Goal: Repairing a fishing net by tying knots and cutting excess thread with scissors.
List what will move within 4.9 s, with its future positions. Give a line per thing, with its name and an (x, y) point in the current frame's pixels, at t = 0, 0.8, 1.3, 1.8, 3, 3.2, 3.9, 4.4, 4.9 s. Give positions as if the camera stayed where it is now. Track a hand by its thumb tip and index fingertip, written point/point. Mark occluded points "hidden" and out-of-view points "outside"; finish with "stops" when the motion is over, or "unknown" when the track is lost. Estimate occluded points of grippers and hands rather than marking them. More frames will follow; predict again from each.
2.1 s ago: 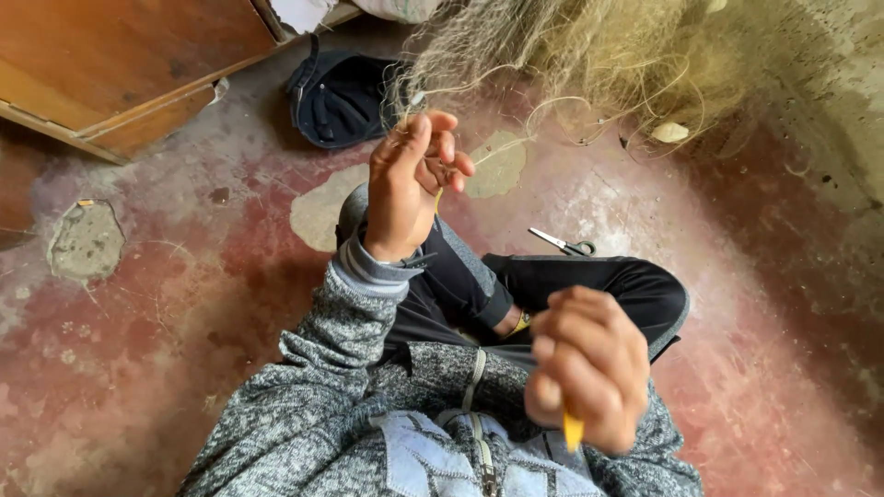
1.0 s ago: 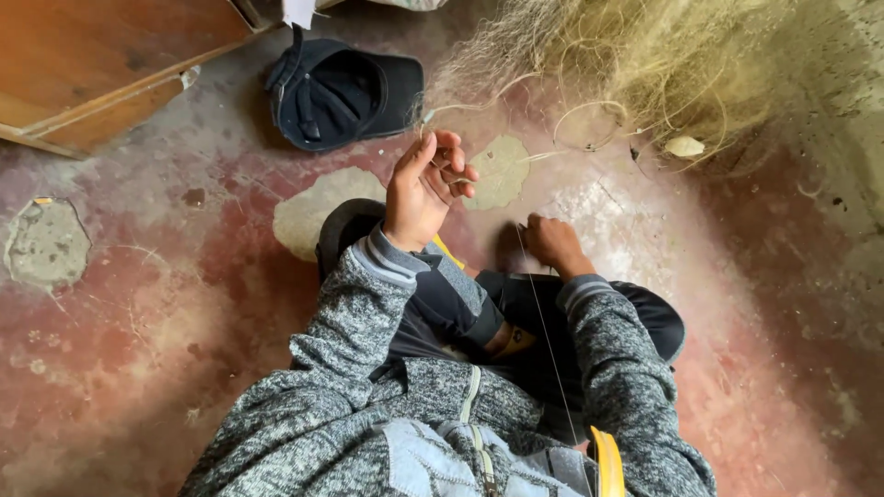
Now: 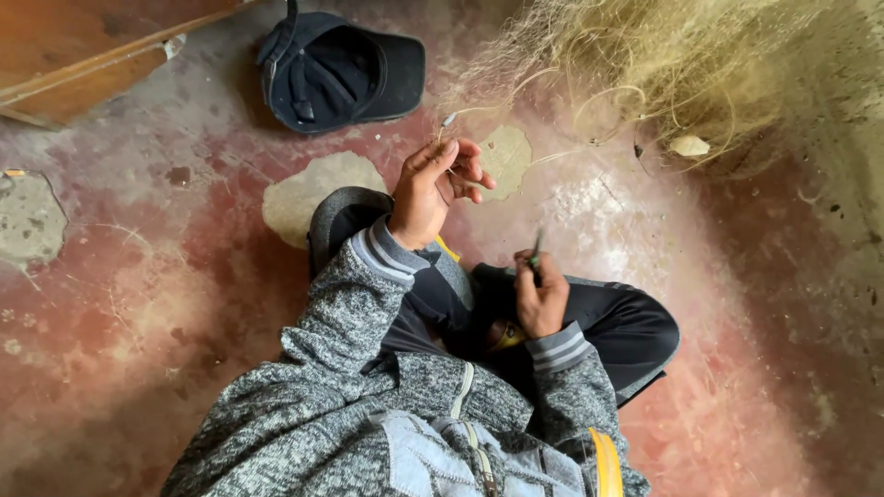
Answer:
black-handled scissors: (535, 257) (520, 256) (516, 211) (517, 209) (531, 271) stops
pale fishing net: (635, 69) (653, 77) (643, 77) (644, 78) (700, 82) (718, 94) (733, 100) (727, 104) (725, 136)
left hand: (454, 146)/(476, 151) (461, 149)/(483, 158) (459, 153)/(481, 161) (461, 156)/(484, 164) (508, 197)/(522, 211) (517, 180)/(584, 188) (480, 175)/(506, 186) (539, 213)/(548, 211) (684, 309)/(668, 291)
right hand: (520, 261)/(516, 260) (490, 278)/(525, 234) (502, 232)/(525, 200) (504, 230)/(526, 198) (616, 217)/(595, 199) (673, 267)/(662, 257) (736, 307)/(712, 283) (666, 267)/(653, 244) (704, 260)/(707, 240)

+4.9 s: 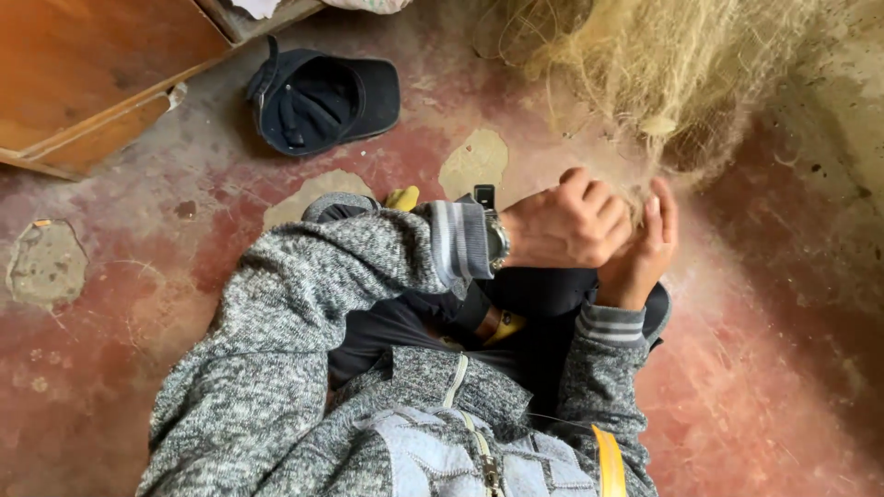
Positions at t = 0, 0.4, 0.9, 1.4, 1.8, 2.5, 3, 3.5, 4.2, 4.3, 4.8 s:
pale fishing net: (642, 76) (622, 74) (637, 73) (610, 52) (619, 70) (614, 74) (626, 70) (644, 72) (661, 71) (655, 65) (670, 73)
left hand: (628, 229)/(613, 217) (601, 201)/(584, 200) (565, 161)/(573, 155) (443, 156)/(453, 154) (469, 168)/(484, 167) (431, 168)/(445, 181) (438, 172)/(440, 173) (437, 173)/(440, 189) (414, 165)/(431, 166) (390, 149)/(417, 150) (362, 109)/(369, 112)
right hand: (658, 201)/(660, 183) (483, 268)/(502, 242) (563, 264)/(553, 237) (623, 200)/(595, 164) (611, 205)/(598, 187) (627, 213)/(617, 211) (664, 225)/(648, 222) (698, 235)/(679, 228) (749, 250)/(737, 231) (750, 253)/(736, 232) (797, 286)/(784, 262)

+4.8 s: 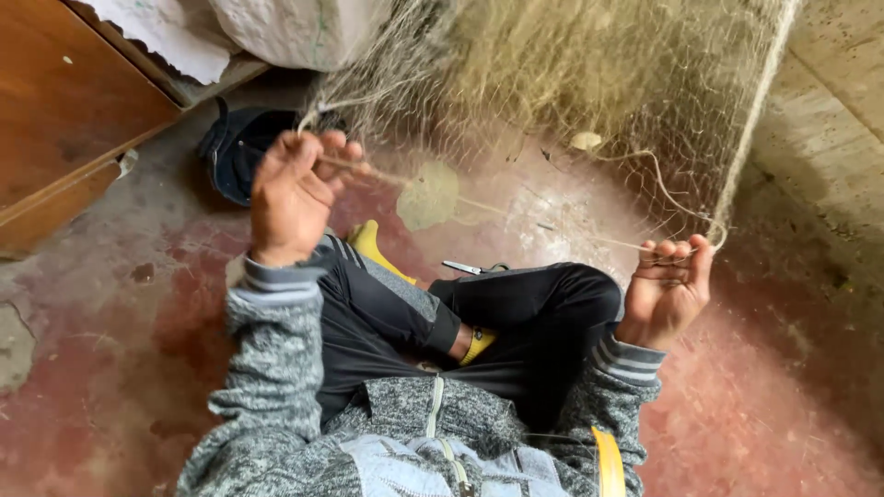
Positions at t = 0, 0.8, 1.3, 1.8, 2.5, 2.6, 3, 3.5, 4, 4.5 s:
pale fishing net: (566, 90) (583, 87) (577, 68) (581, 51) (545, 53) (540, 50) (525, 56) (509, 40) (566, 31) (568, 34)
left hand: (307, 146)/(314, 148) (356, 203)/(364, 221) (394, 211)/(411, 211) (338, 210)/(351, 214) (278, 198)/(293, 199) (273, 196)/(287, 200) (280, 199)/(315, 205) (366, 239)/(378, 241) (340, 206)/(347, 210) (272, 209)/(283, 212)
right hand: (712, 256)/(697, 238) (688, 253)/(673, 244) (598, 250)/(584, 217) (656, 249)/(640, 264) (652, 268)/(632, 288) (661, 270)/(640, 285) (544, 313)/(522, 298) (466, 191)/(435, 134) (570, 251)/(565, 248) (617, 248)/(613, 247)

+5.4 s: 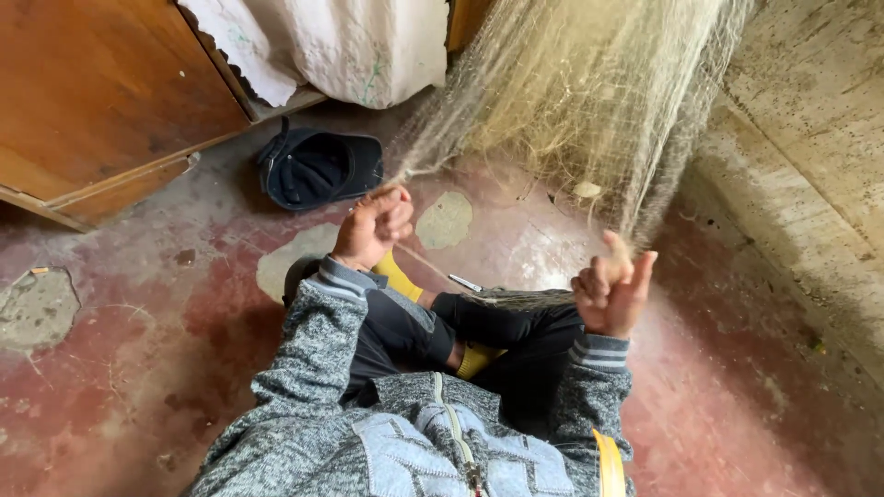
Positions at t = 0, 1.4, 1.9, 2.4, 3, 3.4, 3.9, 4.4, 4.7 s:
pale fishing net: (594, 94) (566, 88) (565, 102) (575, 113) (583, 101) (580, 103) (538, 90) (513, 91) (515, 87)
left hand: (397, 194)/(410, 194) (430, 165)/(442, 160) (411, 168)/(418, 179) (481, 158)/(488, 156) (450, 161)/(456, 174) (450, 154)/(457, 158) (436, 154)/(442, 158) (419, 156)/(430, 161) (401, 152)/(428, 162)
right hand: (655, 255)/(609, 234) (597, 211)/(583, 224) (585, 202)/(568, 182) (586, 203)/(579, 196) (579, 201)/(572, 197) (574, 201)/(566, 197) (530, 223)/(540, 200) (470, 272)/(475, 273) (463, 272)/(472, 272)

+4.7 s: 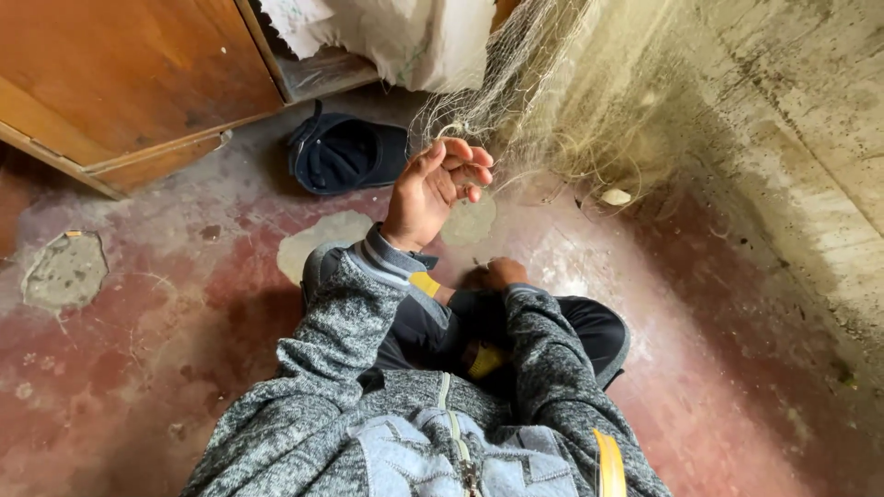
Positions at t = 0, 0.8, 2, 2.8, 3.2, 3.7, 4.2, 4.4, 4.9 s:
black-handled scissors: (482, 271) (463, 303) (526, 196) (520, 191) (519, 193) (543, 206) (521, 235) (524, 231) (531, 234)
pale fishing net: (566, 86) (577, 95) (574, 89) (576, 98) (576, 96) (574, 98) (583, 116) stops
left hand: (441, 145)/(468, 157) (449, 150)/(479, 158) (454, 164)/(482, 168) (457, 168)/(483, 171) (452, 169)/(481, 172) (449, 169)/(478, 171) (458, 175)/(495, 175) stops
right hand: (483, 271)/(492, 272) (481, 317)/(469, 301) (519, 231)/(528, 187) (520, 224)/(524, 180) (517, 220)/(521, 180) (529, 237)/(546, 196) (519, 265)/(533, 230) (520, 266)/(533, 228) (527, 269)/(541, 231)

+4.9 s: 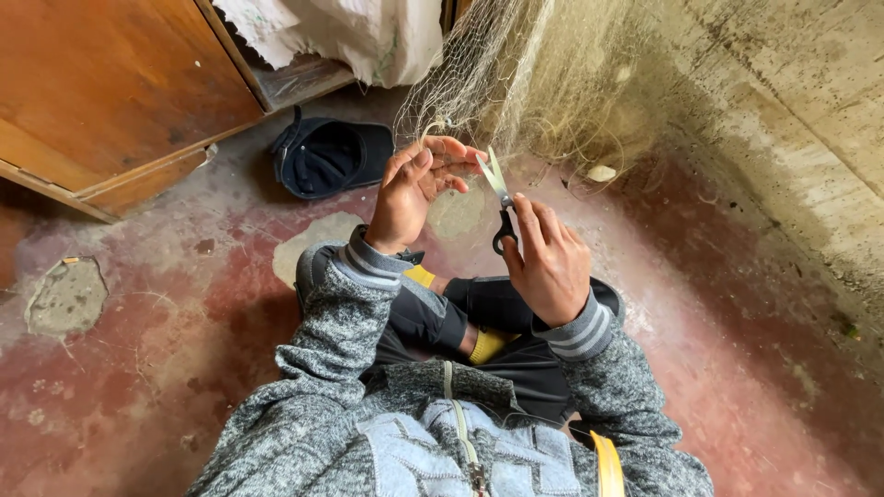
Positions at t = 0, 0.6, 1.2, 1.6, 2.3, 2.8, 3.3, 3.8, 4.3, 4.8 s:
black-handled scissors: (504, 200) (498, 198) (505, 208) (613, 233) hidden hidden hidden hidden hidden hidden
pale fishing net: (541, 76) (544, 74) (550, 75) (556, 77) (582, 83) (581, 79) (540, 73) (549, 79) (541, 89) (510, 129)
left hand: (424, 152)/(462, 150) (425, 155)/(461, 152) (425, 151)/(459, 155) (427, 134)/(457, 140) (465, 109)/(508, 122) (478, 125)/(507, 151) (470, 128)/(461, 142) (489, 120)/(480, 151) (482, 131)/(470, 153) (444, 137)/(450, 150)
right hand: (507, 239)/(516, 199) (504, 235)/(509, 195) (511, 242)/(515, 204) (601, 256)/(617, 231) (621, 289)/(623, 282) (563, 127)/(530, 107) (575, 136)/(567, 132) (567, 154)/(558, 155) (566, 162)/(555, 162) (560, 150)/(552, 157)

